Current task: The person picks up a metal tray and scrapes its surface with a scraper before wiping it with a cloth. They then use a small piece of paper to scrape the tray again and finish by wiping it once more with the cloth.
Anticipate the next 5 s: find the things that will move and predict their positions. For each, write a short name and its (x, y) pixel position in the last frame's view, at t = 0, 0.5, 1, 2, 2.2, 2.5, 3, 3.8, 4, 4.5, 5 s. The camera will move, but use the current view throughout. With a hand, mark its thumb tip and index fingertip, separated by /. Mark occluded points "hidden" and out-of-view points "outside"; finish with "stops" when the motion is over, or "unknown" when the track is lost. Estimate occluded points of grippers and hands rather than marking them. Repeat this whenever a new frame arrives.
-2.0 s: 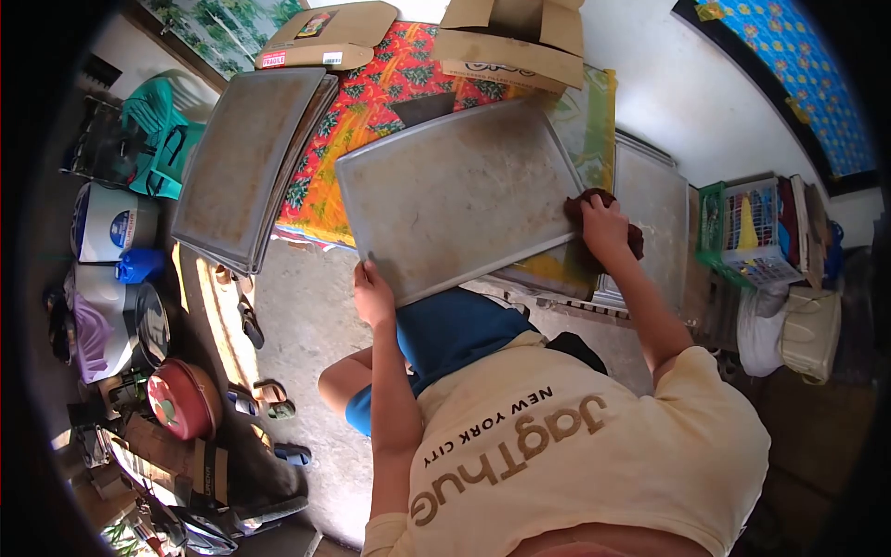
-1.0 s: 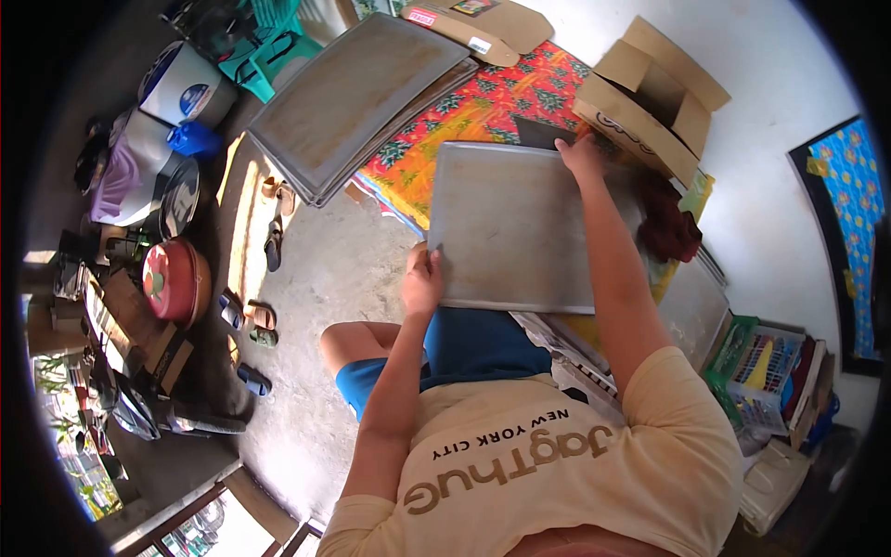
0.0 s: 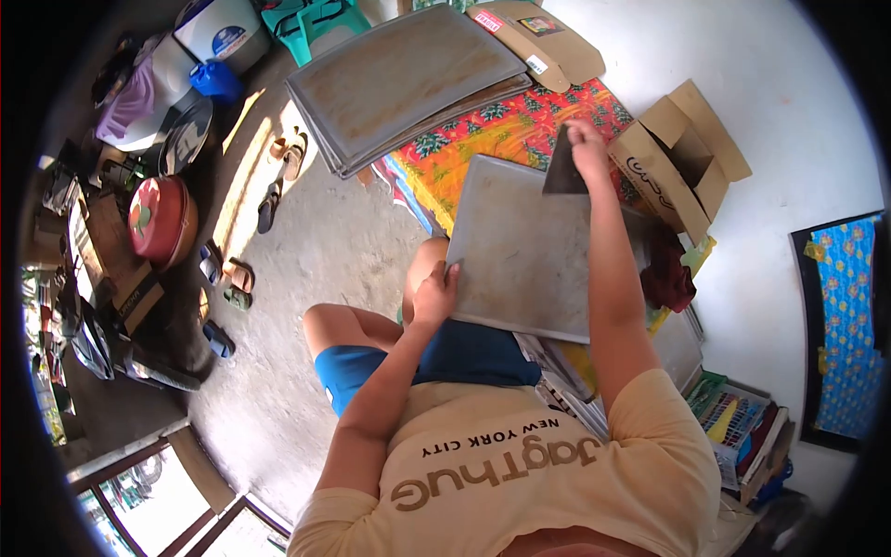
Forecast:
flat dark scraper: (562, 167) (528, 219) (525, 218) (525, 237) (524, 239) (522, 242) (523, 242) (522, 235) (520, 239) (518, 243) (560, 239)
right hand: (568, 130)/(568, 125) (497, 185)/(505, 182) (495, 183)/(502, 180) (484, 206)/(491, 203) (481, 211)/(487, 208) (478, 217)/(484, 213) (484, 209)/(490, 205) (480, 205)/(484, 201) (480, 205)/(485, 202) (480, 210)/(485, 205) (546, 200)/(552, 202)

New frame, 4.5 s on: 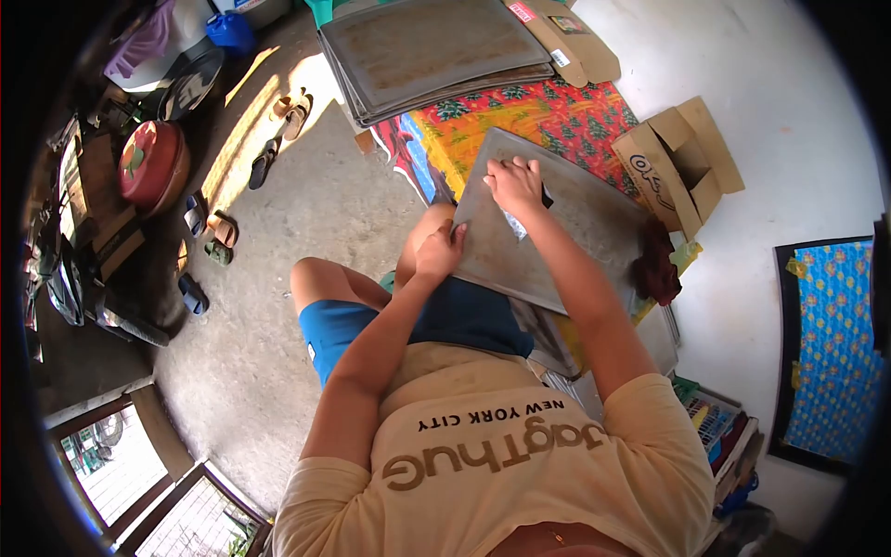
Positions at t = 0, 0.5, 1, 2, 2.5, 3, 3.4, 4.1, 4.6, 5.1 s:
flat dark scraper: (525, 213) (563, 218) (546, 201) (506, 194) (539, 254) (527, 259) (556, 259) (597, 263) stops
right hand: (493, 177)/(498, 172) (554, 179)/(559, 182) (537, 161)/(543, 160) (493, 153)/(501, 155) (493, 236)/(498, 232) (477, 260)/(480, 254) (511, 237)/(517, 232) (575, 220)/(583, 220) (579, 224)/(586, 224) (582, 225)/(589, 225)

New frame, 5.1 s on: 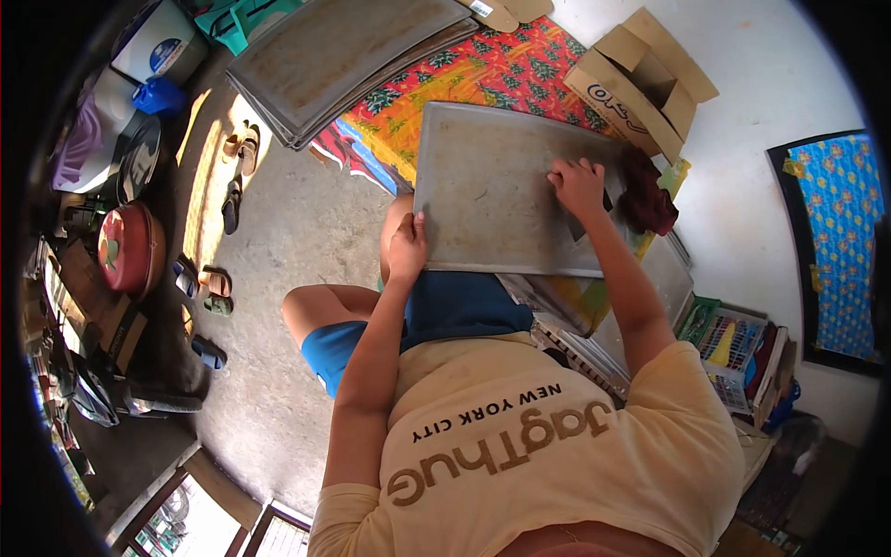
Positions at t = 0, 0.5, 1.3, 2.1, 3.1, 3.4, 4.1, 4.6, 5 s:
flat dark scraper: (586, 214) (593, 207) (536, 171) (546, 215) (513, 223) (524, 227) (574, 196) (568, 193) (547, 130)
right hand: (552, 176)/(559, 174) (581, 167)/(589, 165) (518, 129)/(524, 126) (497, 200)/(498, 196) (458, 240)/(463, 233) (467, 248)/(473, 240) (593, 179)/(598, 169) (589, 198)/(592, 190) (565, 135)/(565, 135)

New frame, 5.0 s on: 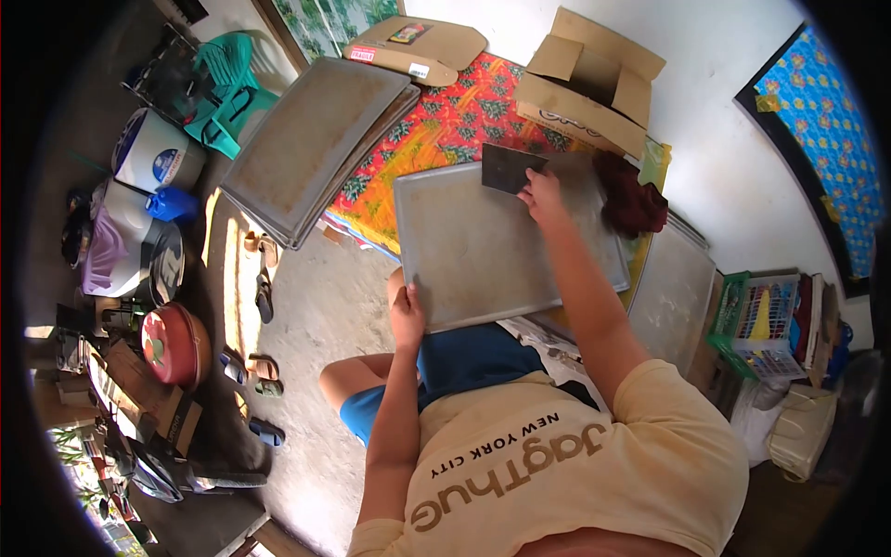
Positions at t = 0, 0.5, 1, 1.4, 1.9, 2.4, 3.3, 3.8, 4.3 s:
dark red cloth: (631, 198) (631, 198) (618, 189) (571, 173) (426, 204) (534, 277) (468, 282) (485, 208) (582, 178)
flat dark scraper: (510, 168) (470, 132) stops
left hand: (410, 283)/(414, 295) (410, 281)/(413, 293) (412, 284)/(402, 268) (412, 284)/(403, 268) (397, 286)/(401, 274) (402, 286)/(404, 274) (370, 289)/(398, 291) (413, 295)/(415, 292) (413, 297)/(409, 294)
right hand: (526, 168)/(528, 167) (526, 151)/(548, 136) (616, 187)/(622, 164) (522, 173)/(544, 156) (404, 241)/(409, 219) (523, 321)/(519, 299) (453, 311)/(436, 280) (456, 236)/(447, 210) (553, 180)/(561, 159)

